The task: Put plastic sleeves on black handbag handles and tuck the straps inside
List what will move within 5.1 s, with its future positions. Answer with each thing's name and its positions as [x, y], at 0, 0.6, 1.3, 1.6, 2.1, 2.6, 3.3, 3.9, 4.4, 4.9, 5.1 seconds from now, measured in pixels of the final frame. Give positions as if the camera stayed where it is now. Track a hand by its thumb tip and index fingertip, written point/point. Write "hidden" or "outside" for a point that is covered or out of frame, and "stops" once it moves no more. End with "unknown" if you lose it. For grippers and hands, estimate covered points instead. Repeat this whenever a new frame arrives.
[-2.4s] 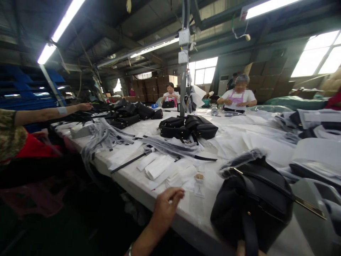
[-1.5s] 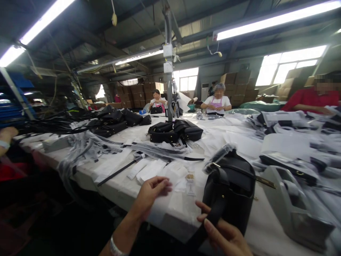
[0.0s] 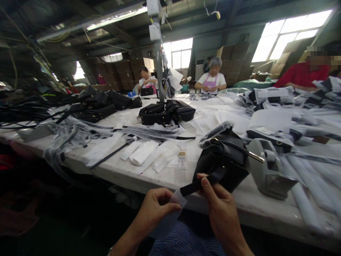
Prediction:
black handbag: [224, 164] [218, 161] [225, 156] [222, 157] [217, 155] [216, 155] [219, 157] [220, 164] [218, 163] stops
short translucent plastic sleeve: [168, 217] [176, 216] [205, 192] [204, 192] [202, 192] [201, 187] [203, 194] [204, 180] stops
piece of clear tape: hidden hidden hidden hidden hidden hidden hidden hidden [296, 170] [286, 190] [265, 189]
left hand: [181, 206]/[178, 205] [189, 196]/[188, 200] [212, 168]/[210, 169] [207, 179]/[206, 180] [203, 182]/[205, 178] [203, 190]/[209, 182] [208, 181]/[202, 178] [211, 183]/[202, 179] unknown
right hand: [202, 181]/[198, 176] [195, 184]/[189, 182] [215, 176]/[211, 180] [212, 175]/[210, 186] [208, 171]/[210, 189] [204, 173]/[206, 189] [207, 169]/[209, 189] [291, 166]/[285, 172] [308, 168]/[294, 171] [289, 186]/[286, 192] [267, 191]/[262, 196]

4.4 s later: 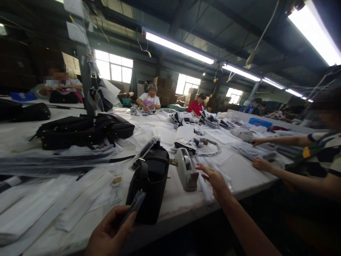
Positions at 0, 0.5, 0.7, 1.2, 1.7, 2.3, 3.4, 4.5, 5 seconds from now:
black handbag: [150, 183] [148, 183] [149, 183] [146, 182] [148, 179] [146, 180] [144, 187] [153, 169] [144, 187]
short translucent plastic sleeve: [135, 211] [133, 211] [134, 212] [128, 220] [133, 219] [136, 218] [136, 217] [187, 176] hidden
piece of clear tape: [196, 169] [195, 185] [183, 192] [137, 202] [139, 208] [139, 207] [139, 207] hidden hidden
long plastic handle sleeve: [145, 151] [145, 151] [144, 152] [141, 154] [143, 153] [141, 154] [140, 155] [143, 109] [150, 144]
right hand: [200, 166]/[196, 169] [195, 182]/[195, 186] [184, 193]/[183, 198] [136, 204]/[140, 219] [140, 213]/[138, 219] [140, 210]/[137, 221] [162, 185]/[162, 191] [151, 77]/[160, 102] [147, 107]/[152, 117]

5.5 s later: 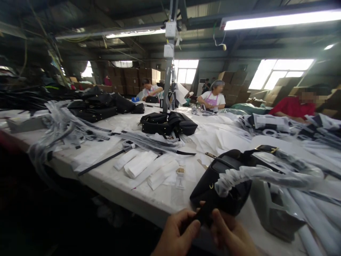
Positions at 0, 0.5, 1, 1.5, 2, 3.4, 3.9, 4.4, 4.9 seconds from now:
black handbag: [223, 185] [227, 185] [229, 184] [229, 185] [229, 186] [226, 186] [230, 185] [232, 185] [227, 185]
short translucent plastic sleeve: hidden [150, 168] [150, 165] [156, 174] [176, 215] [156, 231] [191, 207] [198, 206] [198, 204]
long plastic handle sleeve: [261, 175] [254, 169] [252, 168] [251, 166] [250, 167] [258, 172] [259, 170] [261, 175] [252, 169]
left hand: [202, 223]/[204, 226] [155, 166]/[154, 164] [155, 161]/[154, 156] [162, 173]/[160, 157] [180, 200]/[179, 196] [171, 220]/[168, 217] [202, 194]/[202, 199] [207, 186]/[208, 189] [200, 200]/[205, 198]
right hand: [208, 211]/[201, 224] [206, 202]/[200, 215] [205, 204]/[200, 217] [203, 202]/[197, 212] [205, 202]/[197, 213] [203, 196]/[200, 196] [208, 199]/[200, 209] [208, 197]/[205, 205] [207, 190]/[204, 206]

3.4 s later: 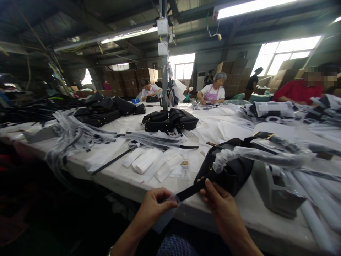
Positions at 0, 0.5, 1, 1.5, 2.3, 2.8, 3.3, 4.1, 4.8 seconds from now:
black handbag: [225, 171] [229, 169] [230, 169] [226, 169] [227, 169] [228, 177] [228, 177] [225, 177] [224, 171]
short translucent plastic sleeve: [166, 215] [195, 191] [201, 190] [201, 189] [196, 198] [203, 189] [206, 186] [206, 186] [202, 189]
piece of clear tape: hidden hidden hidden hidden hidden hidden [289, 184] [275, 202] [208, 187]
long plastic handle sleeve: [253, 154] [254, 152] [257, 157] [248, 153] [249, 155] [245, 157] stops
left hand: [178, 204]/[175, 203] [204, 179]/[204, 184] [208, 172]/[209, 175] [202, 185]/[207, 183] [180, 215]/[186, 208] [209, 187]/[203, 185] [212, 188]/[206, 186] [210, 187]/[205, 184] [204, 187]/[204, 186]
right hand: [205, 181]/[202, 182] [209, 182]/[204, 193] [210, 182]/[208, 190] [208, 176]/[207, 191] [208, 178]/[206, 192] [257, 184]/[250, 194] [301, 182]/[291, 185] [276, 205]/[273, 205] [210, 189]/[206, 190]

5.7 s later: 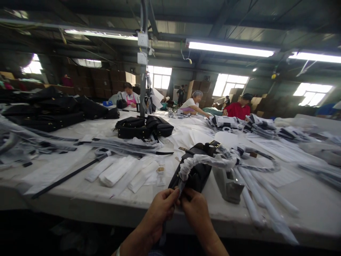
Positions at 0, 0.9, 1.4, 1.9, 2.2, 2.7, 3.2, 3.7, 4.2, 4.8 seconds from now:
black handbag: [194, 173] [191, 176] [209, 181] [196, 179] [197, 182] [203, 180] [207, 178] [206, 181] [205, 184] [205, 188]
short translucent plastic sleeve: hidden hidden hidden [164, 182] [163, 179] [166, 186] [171, 185] [169, 187] [168, 187] [168, 191]
short translucent plastic sleeve: [178, 195] [176, 193] [230, 210] hidden hidden hidden hidden hidden hidden hidden
long plastic handle sleeve: [205, 160] [204, 156] [223, 130] [218, 115] [210, 120] [215, 123] [214, 128] [219, 128] [212, 134] [208, 134]
left hand: [180, 188]/[177, 201] [180, 188]/[180, 200] [176, 181]/[178, 179] [170, 182]/[169, 172] [166, 181]/[168, 176] [173, 162]/[169, 150] [193, 127]/[196, 130] [196, 150]/[196, 153] [179, 145]/[182, 147] [178, 158]/[179, 164]
right hand: [181, 194]/[175, 191] [226, 172]/[216, 171] [209, 98]/[209, 106] [205, 104]/[209, 109] [197, 121]/[196, 122] [206, 124]/[199, 122] [208, 131]/[209, 137] [215, 129]/[213, 136] [222, 130]/[223, 142] [222, 139]/[212, 130]

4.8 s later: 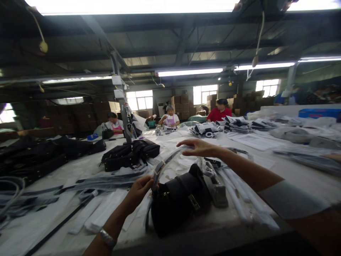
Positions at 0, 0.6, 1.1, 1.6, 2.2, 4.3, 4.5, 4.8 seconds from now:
black handbag: [180, 202] [181, 199] [179, 197] [175, 196] [165, 179] hidden [170, 180] [174, 182]
long plastic handle sleeve: [176, 151] [175, 157] [174, 154] [174, 154] [176, 156] hidden [168, 154] [166, 153]
small clear plastic wrapper: hidden hidden hidden hidden hidden [87, 159] [119, 156] [159, 165]
left hand: [155, 180]/[159, 185] [151, 162]/[153, 172] [151, 170]/[156, 175] [151, 171]/[155, 174] [166, 183]/[179, 187] [85, 163]/[83, 165] [117, 160]/[121, 160] [163, 166]/[164, 163]
right hand: [183, 154]/[178, 147] [189, 161]/[186, 154] [189, 161]/[187, 154] [191, 163]/[191, 154] [175, 145]/[174, 145] unknown

